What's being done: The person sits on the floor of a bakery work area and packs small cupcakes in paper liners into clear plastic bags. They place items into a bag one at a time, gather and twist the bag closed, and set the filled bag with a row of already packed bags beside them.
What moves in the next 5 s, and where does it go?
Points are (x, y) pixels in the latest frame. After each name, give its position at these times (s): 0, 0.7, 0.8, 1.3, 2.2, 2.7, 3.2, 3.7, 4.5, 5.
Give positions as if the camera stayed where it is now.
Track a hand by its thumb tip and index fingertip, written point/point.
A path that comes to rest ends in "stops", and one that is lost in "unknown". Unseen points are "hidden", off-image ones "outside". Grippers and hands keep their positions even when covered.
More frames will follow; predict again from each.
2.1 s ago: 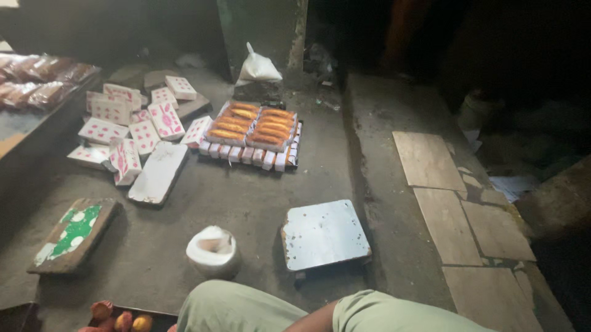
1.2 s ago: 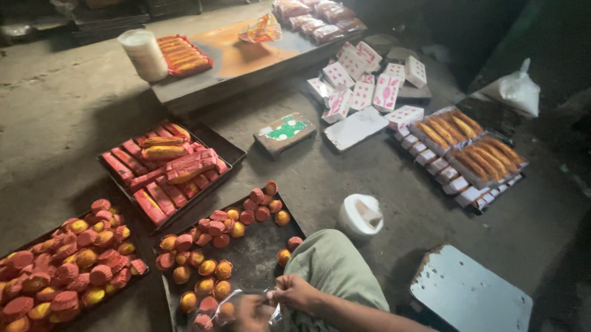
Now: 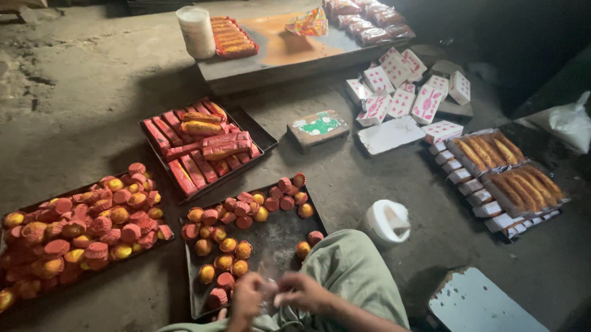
clear plastic bag: (268, 290) (280, 298) (284, 303) (258, 266) (247, 228) (244, 263) (243, 258) (234, 254) (264, 257) (281, 309)
handful of cupcakes in red liners: hidden hidden hidden hidden (280, 256) (277, 285) (276, 272) (269, 266) (289, 270) (286, 300)
left hand: (274, 283)/(266, 285) (273, 294)/(273, 285) (280, 291)/(284, 279) (249, 276)/(230, 256) (270, 245)/(269, 230) (265, 284)/(266, 280) (270, 276)/(267, 265) (263, 271)/(259, 260) (250, 273)/(264, 274) (281, 303)/(287, 289)
right hand: (278, 301)/(277, 291) (299, 291)/(292, 285) (293, 313)/(289, 305) (289, 265)/(291, 258) (282, 268)/(282, 252) (284, 283)/(282, 269) (281, 272)/(287, 261) (274, 269)/(278, 250) (282, 288)/(296, 251) (291, 319)/(275, 294)

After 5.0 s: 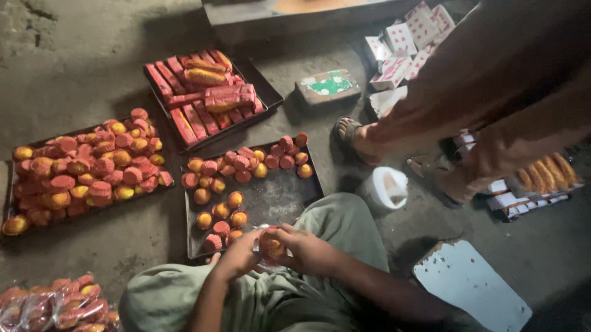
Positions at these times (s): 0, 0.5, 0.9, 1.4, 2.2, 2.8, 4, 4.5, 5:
clear plastic bag: (267, 254) (270, 233) (238, 219) (183, 203) (181, 202) (175, 200) (203, 210) (234, 223) (268, 234)
handful of cupcakes in red liners: (272, 245) (252, 231) (238, 222) (185, 203) (183, 201) (176, 199) (205, 210) (233, 223) hidden
handful of cupcakes in red liners: hidden (264, 164) (264, 164) (248, 160) (228, 166) (235, 171) (272, 180) (334, 215) (265, 229)
left hand: (269, 249)/(276, 237) (263, 251)/(274, 231) (224, 222)/(235, 206) (170, 215)/(171, 202) (167, 214)/(169, 197) (165, 212)/(165, 193) (190, 216)/(192, 200) (239, 223)/(237, 209) (269, 233)/(274, 216)
right hand: (275, 262)/(261, 239) (272, 253)/(266, 251) (258, 233)/(243, 234) (249, 152)/(239, 144) (226, 165)/(224, 162) (230, 174)/(232, 160) (268, 187)/(270, 171) (334, 218)/(336, 206) (271, 240)/(258, 220)

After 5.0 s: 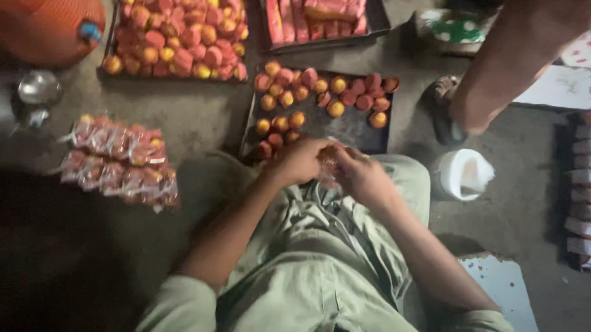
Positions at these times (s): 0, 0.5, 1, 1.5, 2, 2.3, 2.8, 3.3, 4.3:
clear plastic bag: (330, 166) (354, 158) (339, 164) (344, 169) (374, 205) (375, 205) (369, 217) (333, 213) (379, 187)
left hand: (330, 165)/(342, 151) (351, 151)/(370, 144) (361, 140)/(376, 132) (369, 138)/(384, 133) (435, 249)/(438, 244) (431, 251)/(429, 247) (386, 215)/(397, 209) (324, 218)/(328, 196) (402, 224)/(406, 209)
right hand: (331, 173)/(328, 149) (355, 164)/(350, 158) (364, 154)/(355, 150) (368, 159)/(359, 148) (398, 237)/(399, 217) (402, 241)/(400, 219) (396, 246)/(402, 238) (350, 215)/(341, 206) (396, 224)/(405, 207)

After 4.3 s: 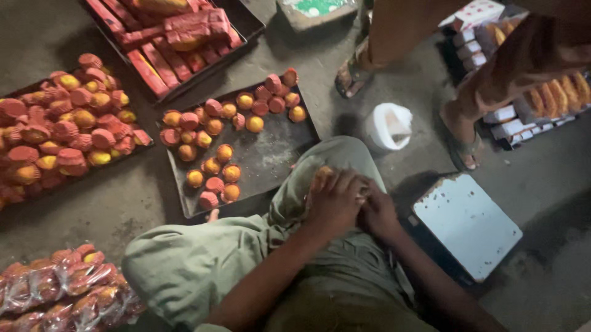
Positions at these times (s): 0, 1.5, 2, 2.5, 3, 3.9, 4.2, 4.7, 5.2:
clear plastic bag: (325, 180) hidden hidden (264, 153) (114, 206) (110, 246) (106, 250) stops
clear plastic bag: hidden hidden hidden hidden hidden hidden hidden (399, 115) (235, 181)

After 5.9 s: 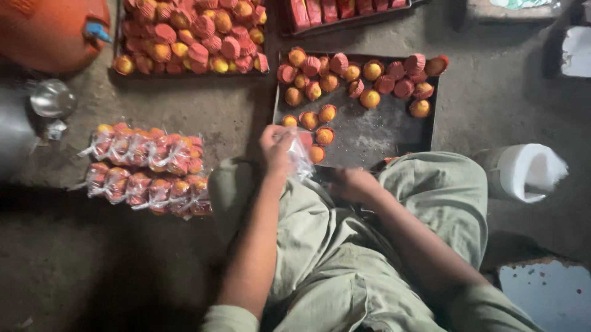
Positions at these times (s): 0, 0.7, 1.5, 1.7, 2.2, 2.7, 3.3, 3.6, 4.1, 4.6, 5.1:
clear plastic bag: (298, 157) (369, 176) (362, 184) (367, 193) (268, 82) (281, 81) (316, 99) (339, 115) (332, 128) (331, 120) (331, 121)
handful of cupcakes in red liners: (316, 118) (316, 118) (316, 118) (316, 118) (316, 118) (304, 123) (338, 133) (358, 149) (359, 160) (365, 142) (364, 146)
left hand: (295, 128)/(288, 127) (352, 174)/(351, 145) (348, 180)/(351, 174) (365, 187)/(364, 173) (289, 100)/(273, 85) (291, 101)/(281, 90) (337, 132)/(336, 121) (352, 155)/(352, 141) (354, 159)/(359, 149) (368, 134)/(372, 124) (366, 141)/(370, 123)
right hand: (331, 186)/(334, 173) (391, 156)/(392, 165) (385, 177)/(391, 175) (387, 190)/(382, 181) (328, 116)/(344, 107) (299, 125)/(299, 105) (343, 129)/(351, 111) (370, 155)/(378, 141) (354, 175)/(379, 150) (356, 142)/(389, 114) (357, 146)/(386, 116)

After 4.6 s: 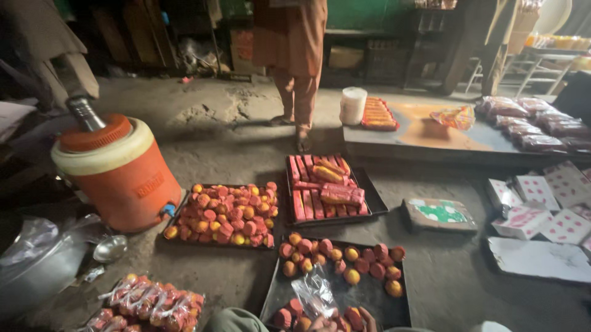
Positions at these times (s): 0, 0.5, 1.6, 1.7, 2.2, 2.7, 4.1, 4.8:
clear plastic bag: (314, 293) (314, 294) outside outside (349, 331) (291, 268) (310, 283) (357, 321)
handful of cupcakes in red liners: (345, 321) (344, 324) outside outside (318, 307) (289, 268) (310, 287) hidden
left hand: (343, 307)/(347, 300) (342, 314)/(346, 300) outside outside outside/(356, 318) (279, 276)/(287, 260) (298, 284)/(306, 271) outside/(409, 328)
right hand: (335, 316)/(360, 293) (335, 318)/(357, 293) outside outside outside (356, 271)/(359, 260) (352, 284)/(362, 266) outside

